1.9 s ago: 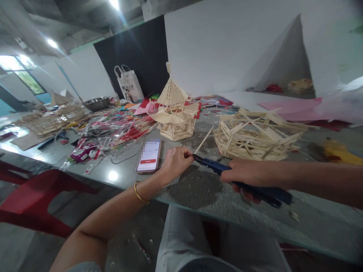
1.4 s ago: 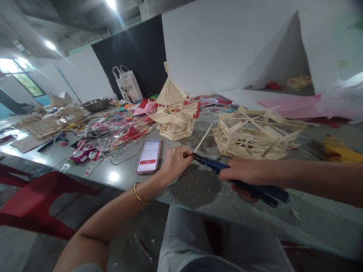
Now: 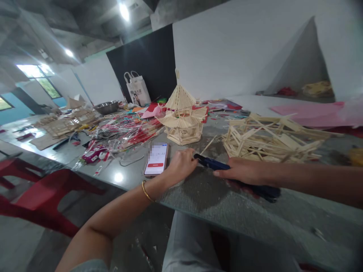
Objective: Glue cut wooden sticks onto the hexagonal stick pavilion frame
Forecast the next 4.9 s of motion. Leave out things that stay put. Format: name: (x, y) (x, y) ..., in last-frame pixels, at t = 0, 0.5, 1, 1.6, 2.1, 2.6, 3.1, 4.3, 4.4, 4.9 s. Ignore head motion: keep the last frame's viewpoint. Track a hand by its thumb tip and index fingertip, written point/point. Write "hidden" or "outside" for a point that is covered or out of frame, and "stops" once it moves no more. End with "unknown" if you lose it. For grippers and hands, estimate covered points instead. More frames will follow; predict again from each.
blue cutting pliers: (228, 171) (222, 170) (222, 167) (226, 175) (233, 188) (242, 204) (203, 178) (204, 182) stops
short wooden stick piece: hidden hidden hidden (189, 168) (191, 161) (207, 147) (273, 130) hidden hidden hidden
left hand: (195, 160)/(195, 156) (190, 162)/(192, 158) (191, 161)/(192, 162) (194, 166)/(191, 165) (195, 162)/(194, 163) (217, 142)/(212, 143) (288, 124)/(282, 125) (313, 128)/(308, 129) (313, 129)/(308, 131) (307, 135)/(301, 136)
right hand: (214, 172)/(233, 185) (209, 171)/(226, 183) (209, 173)/(225, 179) (210, 167)/(229, 188) unknown

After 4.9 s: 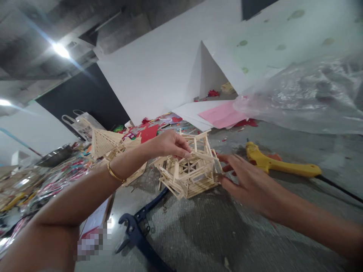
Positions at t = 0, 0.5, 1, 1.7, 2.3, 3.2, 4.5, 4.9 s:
blue cutting pliers: (138, 230) (138, 230) (138, 230) (138, 230) (138, 230) (138, 230) (139, 221) (128, 231)
short wooden stick piece: hidden hidden hidden hidden hidden hidden outside (78, 262)
left hand: (190, 157)/(190, 157) (189, 158)/(190, 158) (187, 159)/(190, 157) (180, 159)/(188, 157) (183, 158)/(188, 157) (183, 159)/(190, 155) (63, 270)/(71, 266) (73, 259)/(81, 257)
right hand: (222, 175)/(216, 162) (219, 171)/(218, 159) (217, 173)/(218, 162) (213, 174)/(215, 167) (216, 179)/(219, 177) (214, 181)/(220, 179) (138, 238)/(145, 223) (128, 247)/(135, 248)

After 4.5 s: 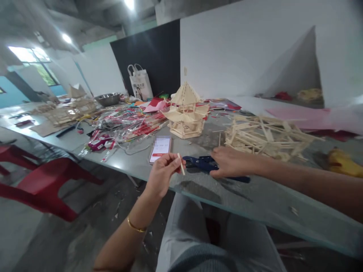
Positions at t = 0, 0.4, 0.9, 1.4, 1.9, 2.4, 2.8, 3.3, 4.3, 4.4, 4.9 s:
blue cutting pliers: (209, 165) (218, 162) (235, 170) (230, 173) (227, 173) (226, 173) (224, 170) (230, 174) stops
short wooden stick piece: (181, 164) (177, 165) (195, 161) (198, 162) (197, 162) (196, 162) (196, 161) (198, 166) stops
left hand: (183, 160)/(182, 162) (176, 161)/(177, 164) (198, 167)/(197, 165) (199, 168)/(198, 167) stops
right hand: (211, 174)/(216, 168) (223, 171)/(222, 175) (234, 181)/(241, 187) (229, 184)/(238, 186) (228, 185)/(236, 187) (226, 183)/(238, 188) (225, 179)/(231, 181) (234, 186)/(237, 182) (235, 185)/(236, 179) unknown

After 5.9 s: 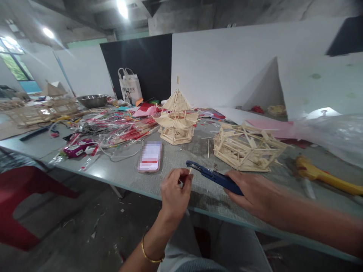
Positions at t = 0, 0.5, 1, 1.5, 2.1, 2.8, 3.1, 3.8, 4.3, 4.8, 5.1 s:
blue cutting pliers: (220, 179) (220, 180) (220, 180) (220, 180) (216, 168) (215, 162) (214, 160) (218, 162) (220, 157) (220, 166) (219, 165)
short wooden stick piece: (190, 172) (190, 172) (190, 172) (190, 172) (187, 162) hidden hidden (189, 153) (186, 156) (190, 159) (190, 160)
left hand: (188, 175)/(189, 176) (189, 176)/(189, 175) (189, 176)/(189, 176) (188, 176)/(189, 176) (185, 168)/(187, 168) (185, 161)/(187, 163) (187, 160)/(189, 161) (187, 156)/(188, 160) (188, 157)/(188, 161) (193, 158)/(193, 162) (193, 159)/(194, 163)
right hand: (227, 191)/(228, 189) (229, 191)/(228, 188) (229, 190)/(228, 187) (229, 190)/(228, 187) (213, 175)/(222, 177) (211, 171)/(226, 175) (213, 168)/(223, 170) (212, 169)/(232, 178) (212, 163)/(229, 172) (214, 173)/(229, 180) (213, 172)/(230, 179)

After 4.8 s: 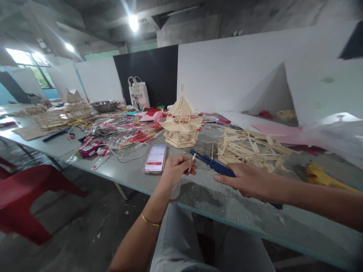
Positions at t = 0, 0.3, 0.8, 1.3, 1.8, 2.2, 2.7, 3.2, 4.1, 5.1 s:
blue cutting pliers: (222, 169) (221, 169) (220, 169) (218, 168) (218, 169) (207, 173) (192, 175) stops
short wooden stick piece: (192, 162) (192, 163) (192, 158) (191, 156) (192, 158) (191, 164) (260, 128) hidden hidden (270, 144)
left hand: (195, 160)/(195, 165) (195, 161)/(196, 165) (191, 161)/(193, 166) (188, 163)/(190, 166) (190, 163)/(192, 168) (195, 161)/(196, 164) (258, 134)/(253, 136) (270, 137)/(268, 139) (265, 142)/(263, 144) (266, 146)/(268, 148)
right hand: (215, 176)/(230, 183) (214, 174)/(232, 182) (214, 175)/(233, 184) (214, 177)/(231, 184) (216, 175)/(232, 185) (206, 180)/(212, 173) (211, 206)/(211, 182) unknown

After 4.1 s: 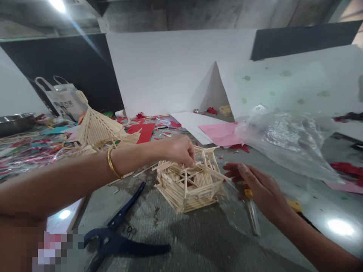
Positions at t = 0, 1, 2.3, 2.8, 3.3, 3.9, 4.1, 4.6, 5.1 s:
left hand: (193, 166)/(192, 168) (196, 172)/(197, 175) (190, 172)/(194, 173) (191, 172)/(194, 172) (191, 171)/(193, 171) (191, 173)/(194, 171) stops
right hand: (240, 166)/(227, 168) (235, 165)/(223, 171) (230, 168)/(221, 173) (230, 169)/(220, 173) (229, 170)/(221, 173) (230, 170)/(223, 172) (229, 170)/(223, 172) (229, 170)/(221, 173) (228, 172)/(220, 174)

